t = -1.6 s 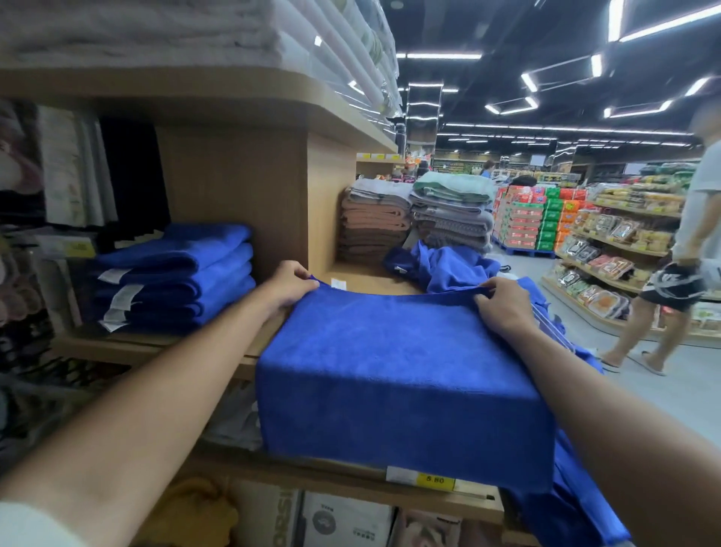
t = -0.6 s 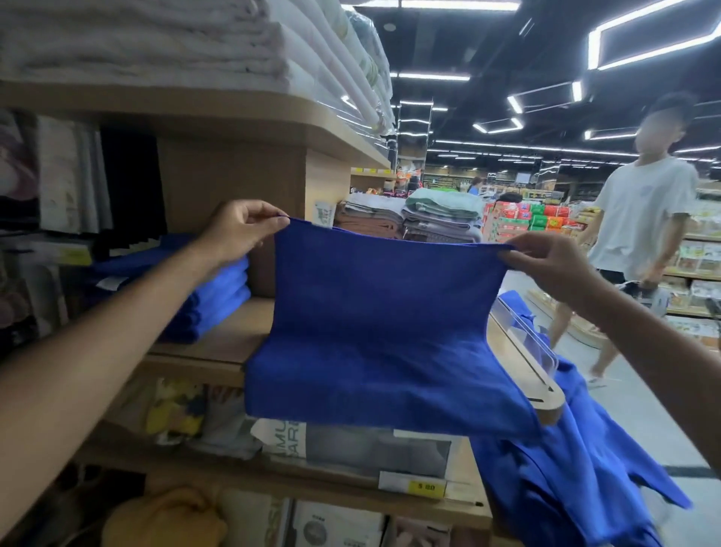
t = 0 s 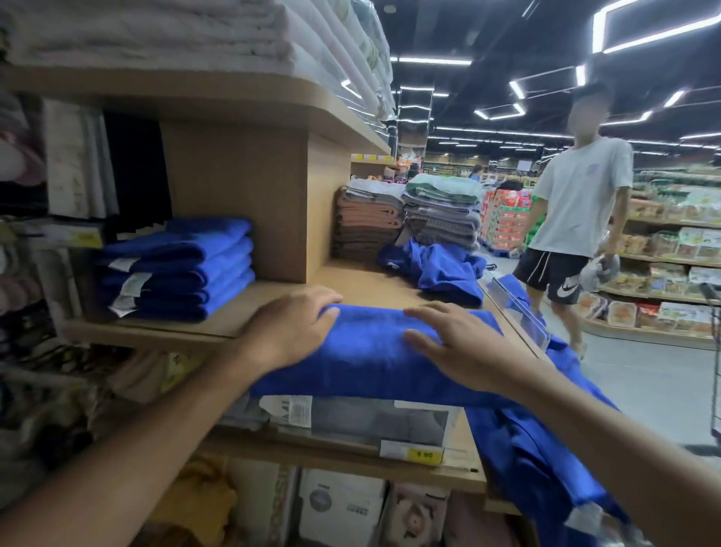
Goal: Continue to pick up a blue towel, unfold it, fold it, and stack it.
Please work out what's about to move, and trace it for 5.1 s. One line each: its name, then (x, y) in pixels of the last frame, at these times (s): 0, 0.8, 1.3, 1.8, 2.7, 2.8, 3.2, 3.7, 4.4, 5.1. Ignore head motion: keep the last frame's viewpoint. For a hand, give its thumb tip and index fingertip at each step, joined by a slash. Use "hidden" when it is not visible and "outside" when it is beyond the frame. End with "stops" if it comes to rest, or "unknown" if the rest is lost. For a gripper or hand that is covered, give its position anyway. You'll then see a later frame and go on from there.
blue towel: (372, 352) (402, 327) (401, 325) (410, 312) (352, 316) (349, 327) (349, 327) (358, 317) (220, 176) (179, 226)
left hand: (335, 307)/(343, 302) (353, 306)/(340, 289) (382, 316)/(377, 299) (400, 317)/(391, 313) (316, 271)/(321, 265) (328, 269)/(339, 255) (343, 300)/(341, 287) (334, 301)/(335, 277) (197, 175)/(202, 184) (179, 191)/(187, 190)
right hand: (406, 332)/(404, 315) (444, 319)/(467, 311) (451, 303)/(473, 295) (451, 246)/(449, 254) (367, 273)/(372, 286) (371, 286)/(384, 299) (349, 310)/(362, 303) (378, 302)/(395, 295) (273, 165)/(275, 163) (207, 197)/(223, 187)

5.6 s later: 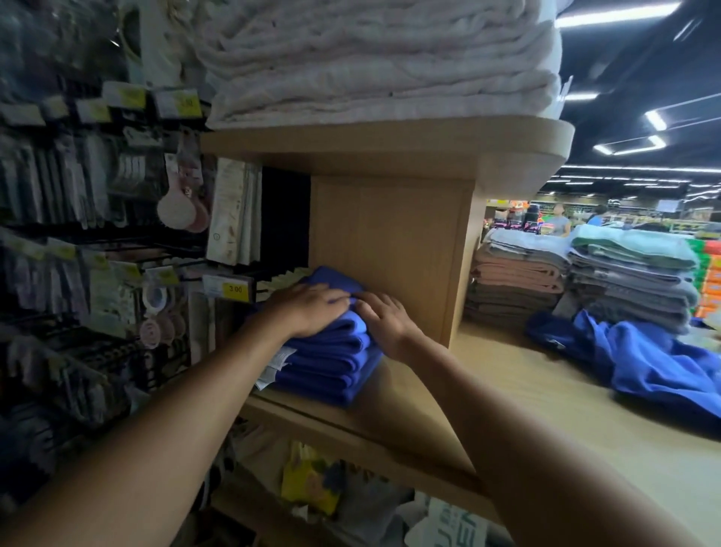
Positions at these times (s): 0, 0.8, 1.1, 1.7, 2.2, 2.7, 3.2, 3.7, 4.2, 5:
blue towel: (636, 361) (642, 353) (577, 391) (589, 374) (598, 395) (625, 383) (611, 399) (641, 403) (682, 379) (632, 468)
left hand: (348, 297)/(349, 290) (559, 375)/(571, 381) (536, 326)/(537, 349) (503, 323)/(509, 337) (517, 292)/(548, 339) (538, 343)/(542, 343) (536, 342)/(532, 348) (532, 334)/(555, 322) (498, 308)/(497, 330) (581, 394)/(542, 391)
right hand: (358, 302)/(350, 297) (635, 389)/(641, 375) (583, 345)/(572, 371) (668, 359)/(639, 332) (554, 371)/(564, 349) (644, 305)/(635, 326) (590, 339)/(592, 338) (568, 337)/(564, 333) (678, 278)/(667, 303) (659, 321)/(698, 290)

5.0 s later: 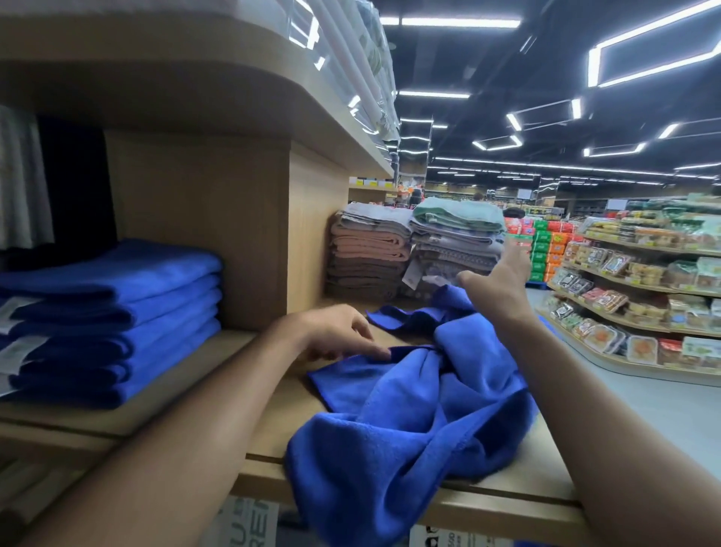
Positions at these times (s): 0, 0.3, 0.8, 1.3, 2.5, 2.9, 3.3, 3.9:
blue towel: (417, 412) (400, 413) (396, 412) (452, 394) (427, 406) (424, 397) (423, 403) (428, 372)
left hand: (396, 350)/(372, 353) (365, 306)/(369, 313) (362, 317)/(367, 329) (356, 328)/(375, 333) (374, 293)/(384, 292) (381, 289)/(391, 279) (400, 277)/(402, 292) (435, 192)/(437, 199)
right hand: (465, 275)/(495, 245) (373, 307)/(386, 317) (366, 273)/(364, 293) (425, 271)/(444, 294) (394, 300)/(379, 297) (393, 292)/(397, 290) (396, 281)/(399, 282) (441, 217)/(442, 216)

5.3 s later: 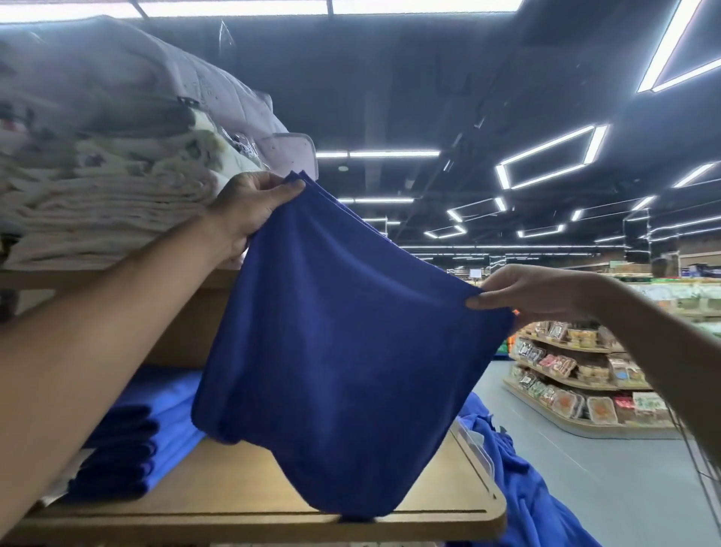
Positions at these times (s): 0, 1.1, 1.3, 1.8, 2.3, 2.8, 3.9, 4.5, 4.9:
blue towel: (344, 355) outside (335, 542) (354, 505) (336, 510) (341, 511) (326, 511) (343, 504) (346, 515)
left hand: (304, 184)/(302, 190) (212, 411)/(212, 406) (225, 411)/(225, 415) (267, 397)/(266, 398) (197, 510)/(196, 508) outside (209, 482)/(231, 464) (255, 454)/(242, 458) (266, 434)/(260, 438)
right hand: (468, 304)/(463, 320) (438, 431)/(423, 421) (428, 433)/(419, 424) (413, 407)/(409, 407) (420, 481)/(411, 467) outside (412, 478)/(408, 471) (414, 428)/(407, 423) (408, 428)/(412, 432)

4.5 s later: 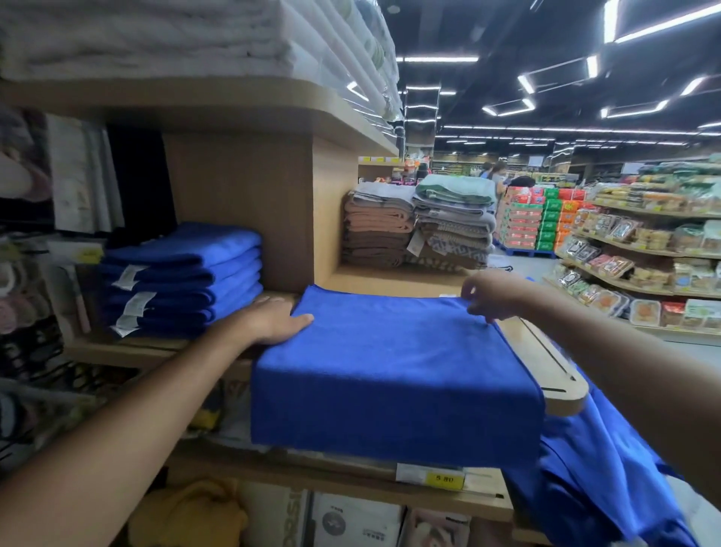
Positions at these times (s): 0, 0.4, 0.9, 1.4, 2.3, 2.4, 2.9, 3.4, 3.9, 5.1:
blue towel: (397, 367) (396, 376) (394, 329) (394, 329) (384, 368) (385, 355) (391, 333) (407, 332) (409, 331) (418, 339)
left hand: (310, 315)/(297, 317) (318, 299)/(312, 302) (308, 218)/(306, 218) (286, 233)/(287, 231) (359, 344)/(349, 318) (363, 332)/(352, 310) (371, 312)/(367, 297) (371, 312)/(369, 297) (388, 318)/(382, 300) (419, 297)/(413, 316)
right hand: (478, 307)/(469, 302) (467, 306)/(471, 311) (477, 233)/(471, 233) (500, 254)/(499, 255) (397, 353)/(425, 339) (396, 339)/(424, 325) (397, 318)/(409, 306) (478, 322)/(491, 319) (474, 302)/(485, 316) (466, 274)/(484, 311)

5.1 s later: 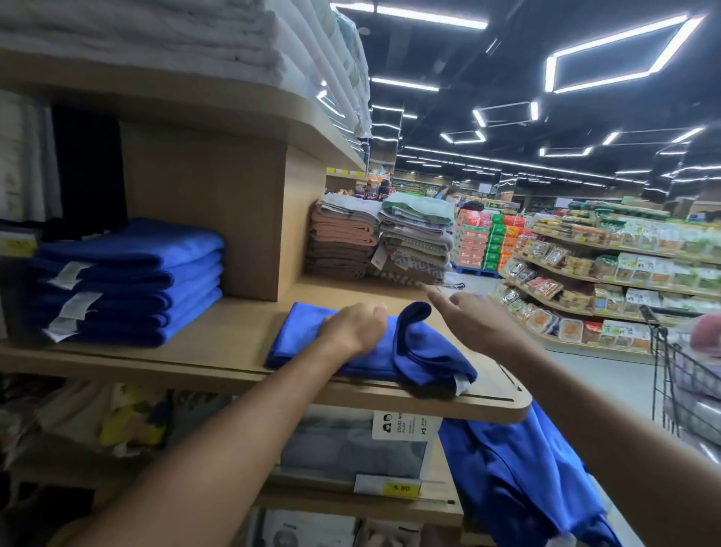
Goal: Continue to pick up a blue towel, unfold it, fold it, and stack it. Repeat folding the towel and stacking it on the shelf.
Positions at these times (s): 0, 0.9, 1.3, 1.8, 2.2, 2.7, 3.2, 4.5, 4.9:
blue towel: (381, 350) (402, 346) (379, 336) (331, 339) (332, 346) (337, 341) (342, 303) (142, 241) (151, 260)
left hand: (384, 309)/(377, 327) (394, 342)/(378, 320) (341, 303)/(338, 315) (279, 288)/(301, 298) (320, 306)/(316, 300) (316, 309)/(314, 295) (310, 286)/(318, 293) (159, 204)/(166, 214) (159, 232)/(174, 241)
right hand: (430, 288)/(445, 324) (478, 327)/(471, 330) (410, 265)/(408, 272) (292, 282)/(298, 294) (335, 318)/(347, 316) (360, 318)/(376, 302) (374, 285)/(399, 243) (160, 206)/(179, 201) (157, 243)/(173, 242)

